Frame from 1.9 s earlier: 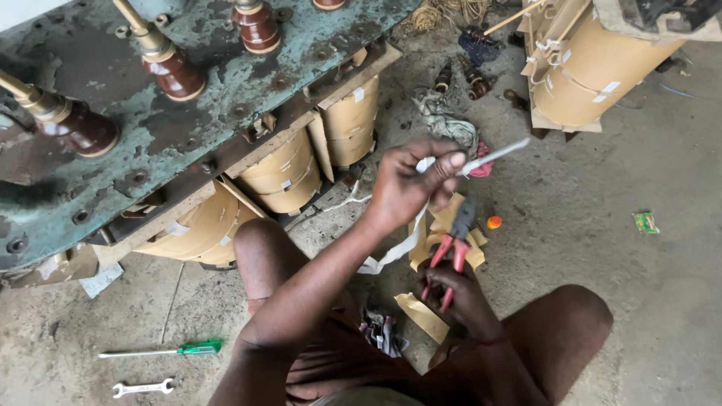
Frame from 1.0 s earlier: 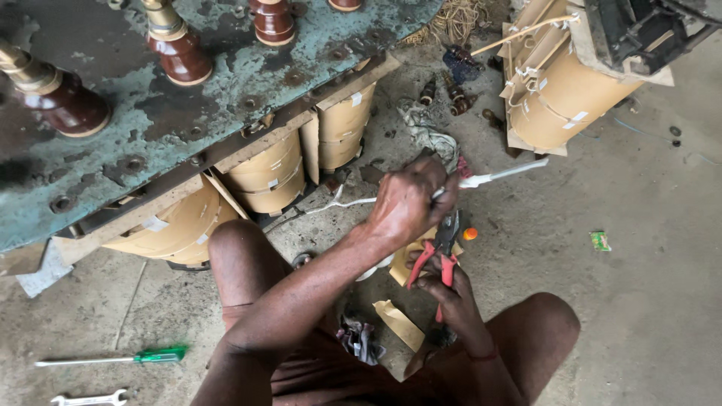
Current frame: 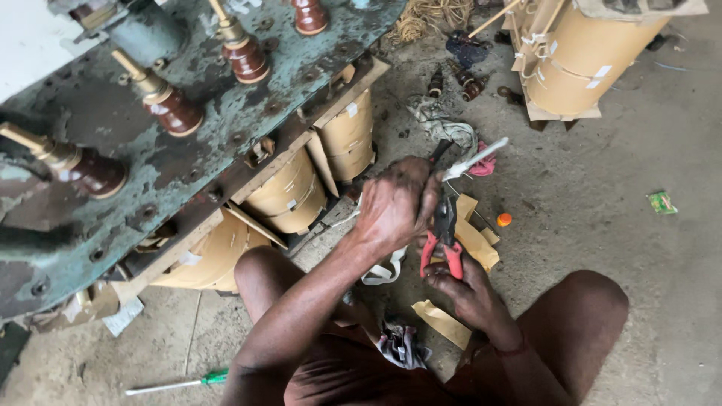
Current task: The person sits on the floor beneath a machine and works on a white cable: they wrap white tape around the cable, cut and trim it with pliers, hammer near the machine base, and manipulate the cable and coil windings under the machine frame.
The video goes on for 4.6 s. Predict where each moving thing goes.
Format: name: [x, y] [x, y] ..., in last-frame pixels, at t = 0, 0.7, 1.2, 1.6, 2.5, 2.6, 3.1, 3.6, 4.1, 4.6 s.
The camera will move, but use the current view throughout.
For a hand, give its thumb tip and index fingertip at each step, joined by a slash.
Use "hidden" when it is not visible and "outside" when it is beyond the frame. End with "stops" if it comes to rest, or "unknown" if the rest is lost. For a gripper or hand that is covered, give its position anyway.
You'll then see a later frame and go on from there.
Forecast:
red-handled pliers: [443, 235] [444, 210] [448, 212] [445, 201] [459, 201] [457, 205] [453, 212] [448, 224] [442, 207] [437, 205]
roll of white cloth tape: [384, 273] [381, 274] [394, 270] [404, 258] [389, 274] [377, 275] [375, 282] [392, 272] [381, 279] [386, 276]
left hand: [437, 176]/[423, 183] [419, 180]/[410, 194] [421, 186]/[422, 204] [414, 184]/[418, 206] [430, 195]/[434, 180] [418, 197]/[429, 185] [431, 180]/[425, 180] [434, 193]/[443, 178] [425, 193]/[416, 184] [411, 185]/[407, 202]
right hand: [435, 277]/[430, 240] [434, 242]/[432, 228] [429, 228]/[428, 231] [431, 222]/[423, 207] [442, 221]/[437, 216] [438, 221]/[434, 218] [434, 228]/[429, 230] [430, 233]/[425, 236] [424, 230]/[424, 225] [420, 224]/[420, 213]

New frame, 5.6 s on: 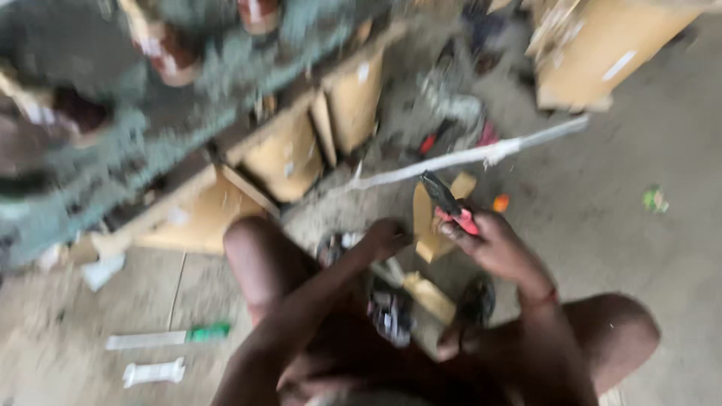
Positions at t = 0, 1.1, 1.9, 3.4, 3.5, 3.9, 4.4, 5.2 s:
red-handled pliers: [450, 206] [411, 282] [411, 282] [411, 282] [411, 282] [411, 282] hidden hidden
white tape-wrapped cable: [468, 156] hidden hidden hidden [359, 102] [388, 109] [398, 118] [398, 118]
roll of white cloth tape: [386, 268] [376, 270] [376, 270] [365, 262] [355, 252] [401, 193] [523, 105] [516, 117]
left hand: [415, 238]/[405, 235] [461, 141]/[460, 144] [419, 241]/[413, 214] unknown
right hand: [446, 232]/[445, 223] [387, 357]/[382, 364] [361, 334]/[359, 334] [373, 267]/[375, 247] [359, 253]/[360, 231] [400, 203]/[392, 189] [543, 121]/[533, 87] [532, 129]/[522, 85]

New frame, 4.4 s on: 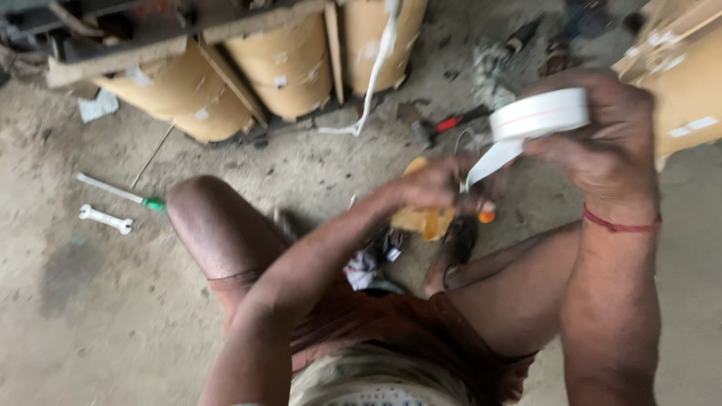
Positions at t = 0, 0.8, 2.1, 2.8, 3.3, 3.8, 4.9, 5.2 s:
roll of white cloth tape: [539, 115] [513, 120] [460, 181] [440, 199] [439, 204] [429, 212] [426, 220] [430, 224]
left hand: [471, 216]/[481, 181] [488, 173]/[502, 131] [421, 182]/[410, 202] [432, 210]/[405, 212] [425, 214]/[407, 217] [418, 217]/[399, 223] [422, 239]/[407, 232] [415, 221]/[406, 229]
right hand: [537, 137]/[548, 93] [522, 141]/[536, 85] [463, 191]/[462, 167] [447, 208]/[440, 186] [444, 215]/[437, 190] [447, 218]/[437, 193] [425, 237]/[420, 210] [435, 231]/[429, 206]

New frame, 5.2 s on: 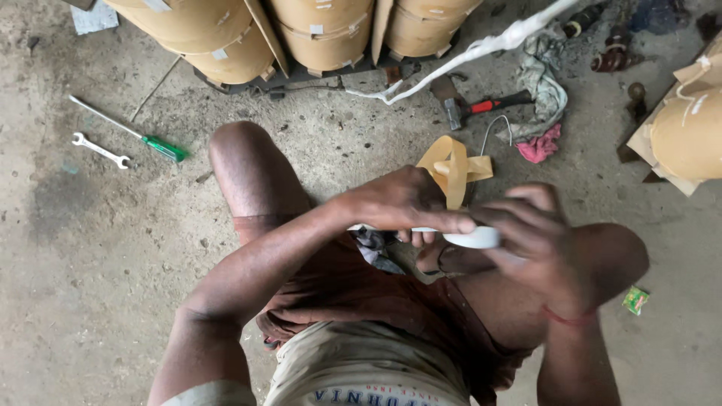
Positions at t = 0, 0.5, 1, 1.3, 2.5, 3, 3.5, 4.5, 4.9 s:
white tape-wrapped cable: [479, 48] [479, 48] [479, 48] [479, 48] [479, 48] [479, 48] [479, 48] outside outside
left hand: [463, 234]/[442, 232] [463, 237]/[426, 238] [457, 241]/[419, 235] [459, 232]/[445, 240] [453, 252]/[445, 234] [449, 250]/[453, 244] [450, 248]/[451, 236] [413, 150]/[399, 111] outside

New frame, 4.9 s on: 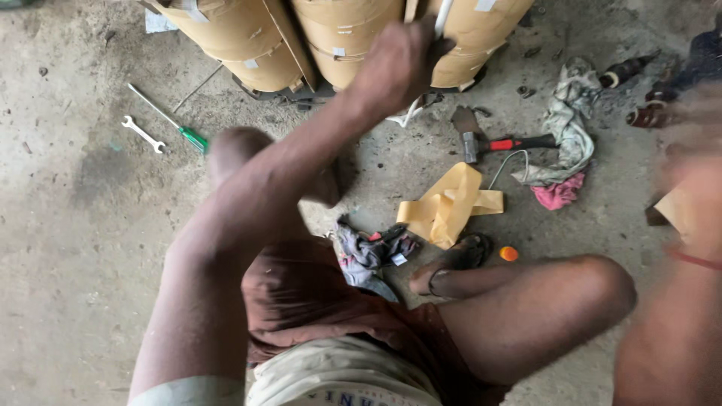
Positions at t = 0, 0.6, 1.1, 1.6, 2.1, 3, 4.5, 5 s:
white tape-wrapped cable: [434, 36] outside outside [432, 25] [449, 32] [487, 131] [488, 139] [480, 63]
hammer with red and black handle: [503, 144] [503, 144] [499, 170] [423, 200] [377, 156] [384, 153] [382, 151] [371, 177]
left hand: [449, 46]/[435, 28] [412, 74]/[398, 86] [447, 56]/[440, 58] [477, 53]/[477, 35] [482, 61]/[490, 43] [529, 132]/[523, 135] [523, 155]/[526, 144] [489, 84]/[482, 74]
right hand: [639, 122]/[658, 106] [479, 157]/[489, 139] [471, 163]/[476, 145] [402, 183]/[409, 197] [356, 150]/[371, 151] [366, 159]/[375, 155] [361, 151]/[378, 151] [370, 184]/[362, 160]

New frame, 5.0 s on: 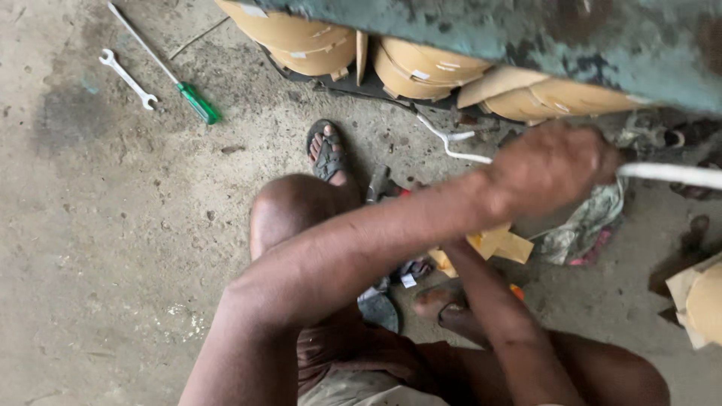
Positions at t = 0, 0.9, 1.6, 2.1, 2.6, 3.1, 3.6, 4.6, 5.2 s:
white tape-wrapped cable: [615, 169] [624, 158] [638, 155] [646, 154] [654, 152] [654, 149] [655, 147] [644, 120] [645, 131]
hammer with red and black handle: [404, 196] [474, 227] hidden hidden [467, 229] [454, 243] [471, 204] [434, 208] [430, 115]
left hand: [592, 164]/[589, 150] [607, 158]/[618, 146] [625, 157]/[637, 144] [629, 165]/[650, 140] [631, 165]/[643, 143] [631, 156]/[676, 139] [649, 149]/[691, 128] [630, 132]/[675, 105] [592, 139]/[669, 111]
right hand: [400, 202]/[399, 177] [457, 222]/[456, 208] [484, 181]/[490, 165] [453, 200]/[459, 185] [472, 243]/[479, 233] [458, 234]/[464, 218] [458, 222]/[457, 198] [470, 179]/[448, 182] [458, 102]/[445, 111]

